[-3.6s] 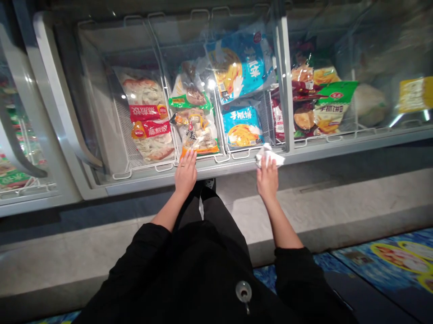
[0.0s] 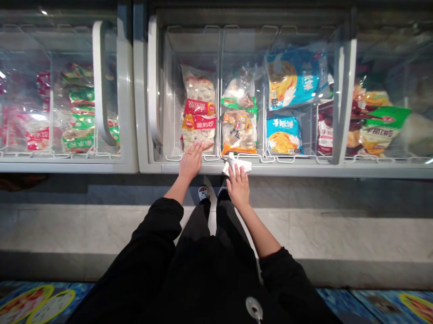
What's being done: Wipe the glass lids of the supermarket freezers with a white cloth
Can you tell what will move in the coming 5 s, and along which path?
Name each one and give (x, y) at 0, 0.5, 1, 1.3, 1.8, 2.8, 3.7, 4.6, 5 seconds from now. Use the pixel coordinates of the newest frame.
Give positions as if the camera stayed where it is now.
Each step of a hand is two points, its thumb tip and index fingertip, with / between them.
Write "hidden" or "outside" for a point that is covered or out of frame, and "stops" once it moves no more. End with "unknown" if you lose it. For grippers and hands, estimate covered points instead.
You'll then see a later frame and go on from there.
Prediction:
white cloth: (237, 166) (232, 163) (222, 160) (221, 142) (223, 132) (221, 127) (223, 110) (227, 79) (219, 61)
left hand: (201, 156)/(204, 144) (201, 157)/(204, 144) (199, 158)/(204, 144) (199, 158)/(204, 144) (199, 157)/(202, 142) (197, 112)/(200, 97) stops
right hand: (228, 180)/(228, 168) (224, 178)/(223, 166) (219, 172)/(215, 161) (216, 159)/(212, 147) (214, 148)/(212, 135) (212, 137)/(209, 123) (210, 121)/(211, 107) (213, 89)/(214, 75) (207, 75)/(204, 61)

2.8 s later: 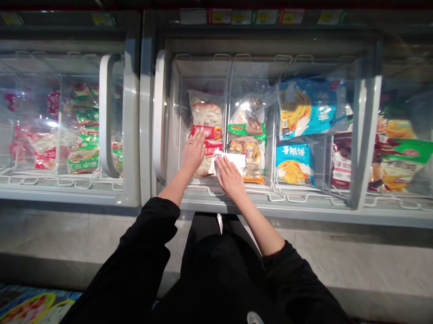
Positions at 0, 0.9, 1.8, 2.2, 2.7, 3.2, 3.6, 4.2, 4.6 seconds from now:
white cloth: (229, 164) (231, 146) (237, 115) (229, 96) (231, 91) (231, 90) (232, 87) (228, 72) (232, 81)
left hand: (203, 147)/(207, 132) (203, 147)/(207, 132) (202, 148)/(206, 131) (202, 148)/(206, 132) (201, 118)/(206, 99) (204, 100)/(207, 83) stops
right hand: (219, 174)/(216, 159) (217, 156)/(218, 141) (222, 124)/(223, 109) (216, 109)/(213, 94) (219, 103)/(216, 88) (218, 102)/(215, 87) (218, 98)/(219, 83) (215, 83)/(214, 69) (218, 88)/(221, 73)

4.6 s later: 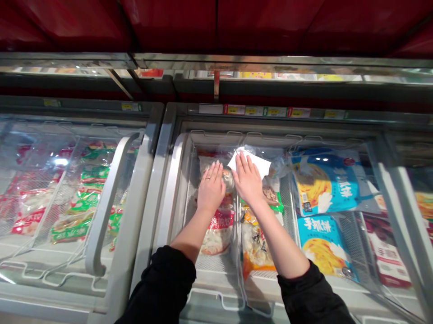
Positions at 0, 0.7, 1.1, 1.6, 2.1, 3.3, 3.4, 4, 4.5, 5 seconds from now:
white cloth: (249, 164) (239, 152) (239, 163) (236, 164) (224, 166) (217, 177) (232, 164) (241, 177) (222, 187) (223, 194)
left hand: (220, 181)/(223, 165) (220, 181)/(224, 165) (218, 182)/(223, 169) (217, 182)/(223, 172) (207, 209)/(217, 195) (200, 218)/(210, 210) (199, 218)/(210, 210) (199, 218)/(210, 213) (183, 220)/(190, 205) (180, 216)/(190, 196)
right hand: (234, 169)/(237, 154) (226, 159)/(224, 146) (226, 172)/(222, 157) (222, 175)/(218, 161) (213, 176)/(209, 162) (209, 186)/(203, 172) (222, 174)/(217, 160) (228, 188)/(225, 171) (209, 200)/(206, 183) (209, 205)/(206, 188)

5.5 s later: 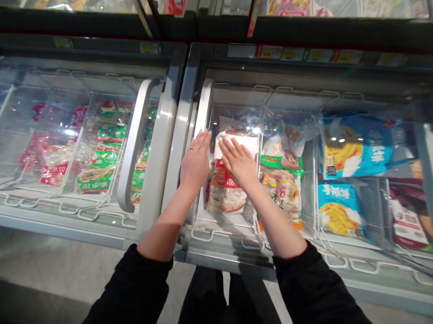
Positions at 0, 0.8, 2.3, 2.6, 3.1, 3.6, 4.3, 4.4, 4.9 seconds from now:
white cloth: (236, 147) (231, 186) (246, 231) (230, 213) (222, 231) (243, 236) (239, 263) (211, 253) (216, 256)
left hand: (201, 153)/(214, 132) (203, 154)/(218, 136) (203, 182)/(214, 169) (209, 183)/(214, 169) (207, 182)/(214, 169) (208, 183)/(214, 170) (212, 190)/(219, 179) (211, 190)/(219, 179) (187, 216)/(202, 204)
right hand: (224, 158)/(219, 143) (217, 196)/(214, 179) (226, 237)/(229, 215) (214, 225)/(213, 205) (204, 244)/(204, 223) (225, 243)/(225, 224) (228, 272)/(221, 251) (203, 264)/(194, 246) (200, 261)/(199, 244)

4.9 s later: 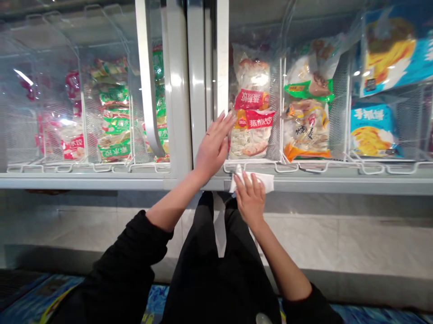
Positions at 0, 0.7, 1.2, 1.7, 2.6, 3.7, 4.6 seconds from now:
white cloth: (252, 182) (225, 144) (215, 123) (214, 85) (216, 26) outside (221, 5)
left hand: (223, 136)/(240, 117) (194, 155)/(201, 133) (195, 123)/(200, 95) (200, 75)/(208, 42) (204, 79)/(207, 47) (203, 84)/(207, 56) (204, 83)/(205, 50)
right hand: (236, 189)/(233, 175) (211, 159)/(209, 140) (219, 138)/(213, 111) (220, 105)/(212, 66) (217, 53)/(210, 11) outside (212, 28)/(195, 3)

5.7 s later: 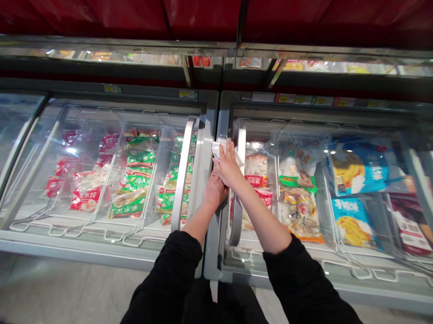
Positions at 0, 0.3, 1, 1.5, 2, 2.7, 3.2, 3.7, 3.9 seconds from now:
white cloth: (224, 152) (221, 154) (220, 160) (219, 174) (221, 185) (218, 212) (214, 237) (222, 251) (227, 251)
left hand: (225, 182)/(229, 169) (221, 169)/(228, 155) (229, 174)/(233, 162) (227, 190)/(232, 178) (226, 198)/(233, 185) (223, 226)/(231, 210) (221, 254)/(227, 238) (227, 269)/(235, 253) (230, 270)/(236, 255)
right hand: (217, 158)/(219, 141) (243, 158)/(244, 143) (249, 163)/(250, 149) (247, 182)/(251, 168) (248, 182)/(251, 167) (248, 192)/(249, 177) (246, 231)/(248, 213) stops

